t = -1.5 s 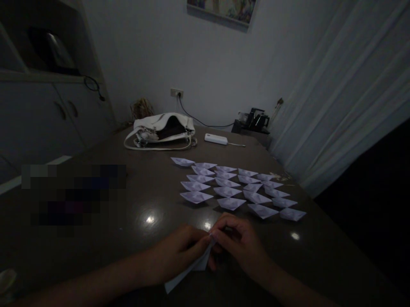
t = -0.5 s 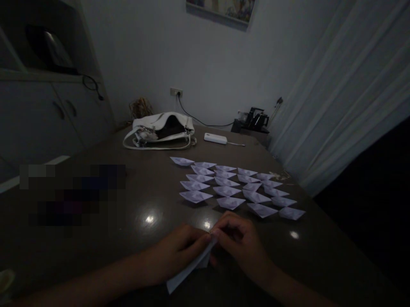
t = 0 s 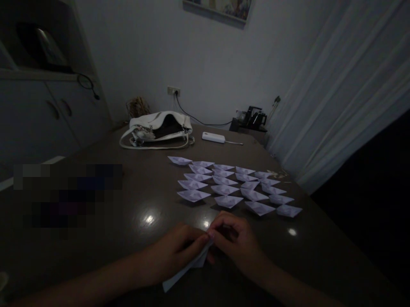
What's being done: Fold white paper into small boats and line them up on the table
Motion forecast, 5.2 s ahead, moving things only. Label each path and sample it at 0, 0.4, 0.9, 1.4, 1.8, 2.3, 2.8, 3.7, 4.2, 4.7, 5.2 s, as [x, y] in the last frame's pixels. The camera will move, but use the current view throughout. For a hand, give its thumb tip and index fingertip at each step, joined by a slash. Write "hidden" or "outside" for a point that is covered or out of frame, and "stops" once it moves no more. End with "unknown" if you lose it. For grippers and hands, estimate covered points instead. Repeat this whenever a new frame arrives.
folded white paper: [192, 263] [193, 261] [194, 258] [195, 256] [196, 253] [201, 247] [202, 246] [203, 245] [203, 245] [204, 244] [216, 231]
left hand: [216, 235]/[217, 264] [217, 236]/[216, 263] [216, 234]/[216, 261] [215, 233]/[216, 260] [214, 231]/[215, 258] [212, 230]/[211, 255] [214, 230]/[215, 256] [211, 230]/[211, 249] [212, 231]/[210, 254] [211, 231]/[205, 254] [209, 233]/[211, 250]
right hand: [207, 230]/[210, 238] [208, 231]/[210, 238] [209, 228]/[211, 234] [211, 226]/[212, 232] [212, 226]/[213, 231] [217, 220]/[218, 226] [217, 219]/[218, 225] [218, 219]/[219, 224] [219, 220]/[221, 226] [219, 220]/[220, 227] [230, 208]/[231, 214]

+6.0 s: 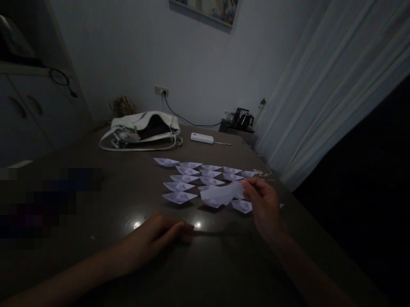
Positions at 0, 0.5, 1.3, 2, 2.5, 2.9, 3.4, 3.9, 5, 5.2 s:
folded white paper: [222, 194] [205, 207] [186, 225] [184, 254] [183, 251] [184, 246] stops
left hand: [185, 224]/[193, 230] [185, 214]/[191, 207] [178, 212]/[182, 206] [186, 248]/[194, 242] [185, 243]/[196, 237] [185, 238]/[194, 236] [184, 239]/[194, 234] [184, 239]/[194, 234] stops
right hand: [238, 183]/[238, 187] [222, 196]/[222, 199] [198, 238]/[199, 229] [204, 226]/[201, 227] [204, 224]/[200, 224] [203, 223]/[198, 224] [202, 219]/[200, 222] [201, 224]/[201, 226] [196, 239]/[197, 241] [195, 243]/[196, 245]

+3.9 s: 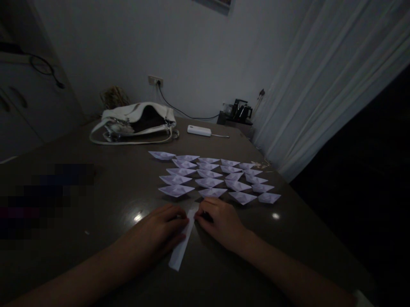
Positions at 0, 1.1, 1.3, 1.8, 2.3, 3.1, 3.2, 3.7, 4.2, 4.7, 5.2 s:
right hand: [199, 216]/[198, 218] [193, 231]/[194, 233] [192, 235]/[193, 237] [185, 253]/[187, 255] [191, 236]/[191, 238] [200, 215]/[198, 217] [201, 211]/[200, 213] [199, 216]/[198, 219] [179, 263]/[183, 263] [187, 247]/[187, 249] [201, 210]/[200, 213]

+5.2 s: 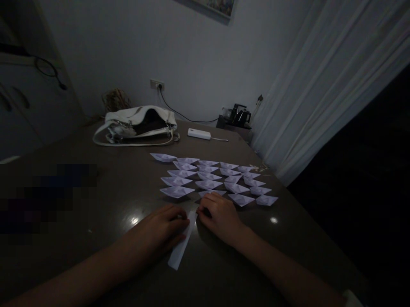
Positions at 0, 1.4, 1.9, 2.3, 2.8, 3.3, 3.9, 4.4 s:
folded white paper: [183, 239] [183, 240] [182, 237] [185, 233] [187, 226] [187, 215] [185, 259] [181, 247]
left hand: [182, 233]/[189, 230] [183, 232]/[188, 233] [181, 230]/[193, 234] [181, 250]/[182, 237] [178, 232]/[183, 233] [177, 218]/[187, 214] [180, 278]/[191, 248] [178, 247]/[183, 238]
right hand: [202, 211]/[201, 214] [191, 230]/[194, 233] [198, 220]/[197, 223] [197, 234]/[191, 222] [197, 221]/[194, 220] [191, 221]/[195, 207] [194, 219]/[192, 217] [197, 216]/[193, 216]

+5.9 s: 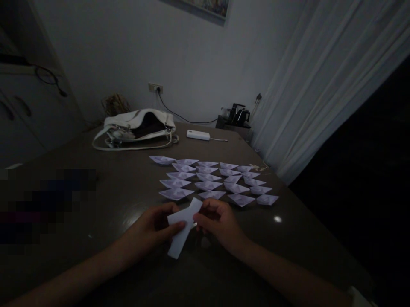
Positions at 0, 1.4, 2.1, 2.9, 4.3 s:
folded white paper: [183, 225] [186, 229] [195, 224] [191, 220] [188, 233]
left hand: [190, 222]/[183, 224] [194, 242]/[205, 215] [183, 231]/[193, 209] [186, 223]/[188, 224] [180, 224]/[185, 225]
right hand: [191, 216]/[197, 216] [183, 238]/[187, 222] [193, 222]/[191, 212] [192, 216]/[193, 209] [187, 227]/[202, 229]

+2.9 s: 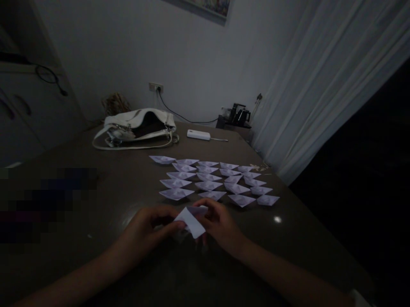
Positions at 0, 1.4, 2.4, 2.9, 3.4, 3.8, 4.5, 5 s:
folded white paper: [191, 221] [188, 234] [190, 233] [187, 228] [193, 235] [206, 225] [184, 245] [185, 244]
left hand: [185, 223]/[188, 224] [180, 225]/[185, 225] [184, 225]/[185, 222] [185, 224]/[187, 228] [181, 217]/[189, 210] [189, 235]/[192, 227] [190, 226]/[181, 229] [192, 228]/[182, 234]
right hand: [192, 216]/[193, 210] [187, 227]/[202, 230] [188, 226]/[183, 222] [191, 223]/[190, 221] [201, 213]/[200, 218] [211, 202]/[212, 206] [188, 237]/[188, 224] [191, 231]/[189, 231]

